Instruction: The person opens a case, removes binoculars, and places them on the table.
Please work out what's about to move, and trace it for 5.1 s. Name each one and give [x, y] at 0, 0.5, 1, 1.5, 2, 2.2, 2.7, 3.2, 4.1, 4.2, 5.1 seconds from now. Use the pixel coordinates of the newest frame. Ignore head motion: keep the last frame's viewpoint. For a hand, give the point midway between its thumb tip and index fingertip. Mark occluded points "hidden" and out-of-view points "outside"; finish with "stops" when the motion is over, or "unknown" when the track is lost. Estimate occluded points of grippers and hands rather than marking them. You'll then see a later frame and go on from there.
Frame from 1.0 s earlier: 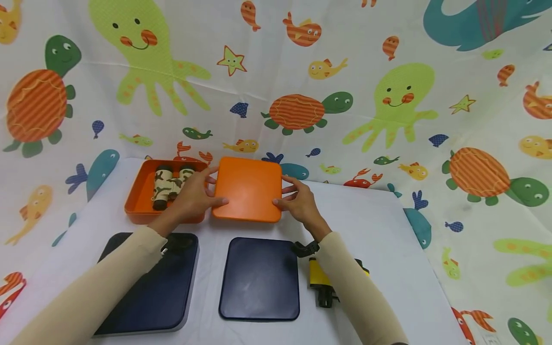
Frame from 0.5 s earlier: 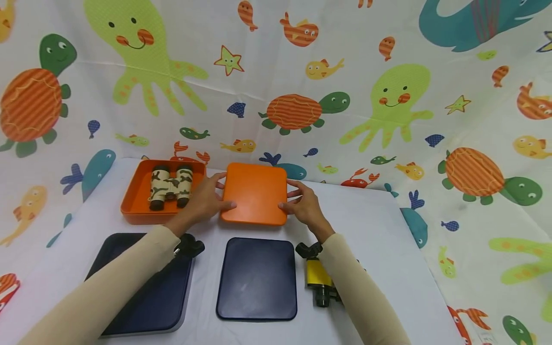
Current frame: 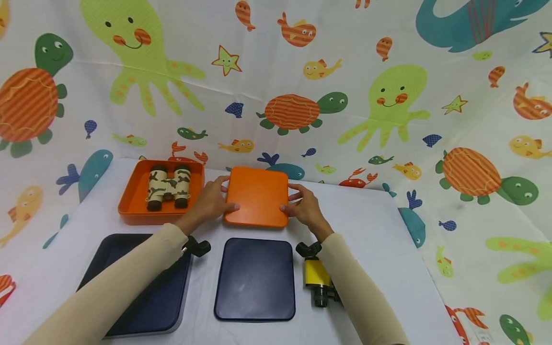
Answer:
left hand: [228, 191] [227, 195] [227, 196] [227, 198] [228, 198] [230, 195] [217, 188] [185, 180] [156, 182] [156, 183] [157, 187]
right hand: [279, 196] [277, 199] [276, 200] [276, 201] [275, 199] [272, 195] [251, 188] [223, 183] [171, 183] [169, 183] [164, 185]

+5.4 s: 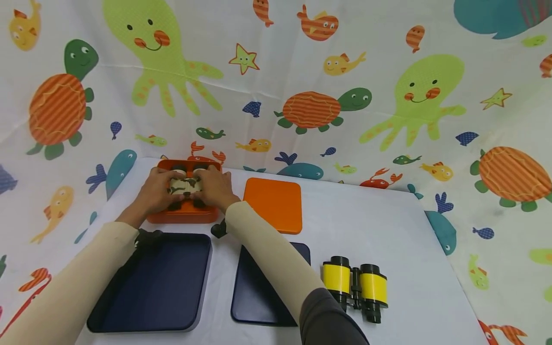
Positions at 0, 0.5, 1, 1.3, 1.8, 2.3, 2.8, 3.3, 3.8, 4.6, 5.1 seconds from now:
camouflage binoculars: [185, 186] [186, 183] [199, 175] [219, 177] [249, 183] [275, 191] [294, 198] [306, 202] [316, 204] [328, 208] [333, 210]
left hand: [177, 187] [177, 183] [187, 176] [207, 179] [238, 184] [266, 191] [285, 197] [298, 202] [309, 205] [320, 207] [325, 209]
right hand: [184, 185] [185, 182] [197, 175] [218, 179] [248, 185] [275, 193] [295, 200] [308, 205] [318, 207] [329, 210] [335, 212]

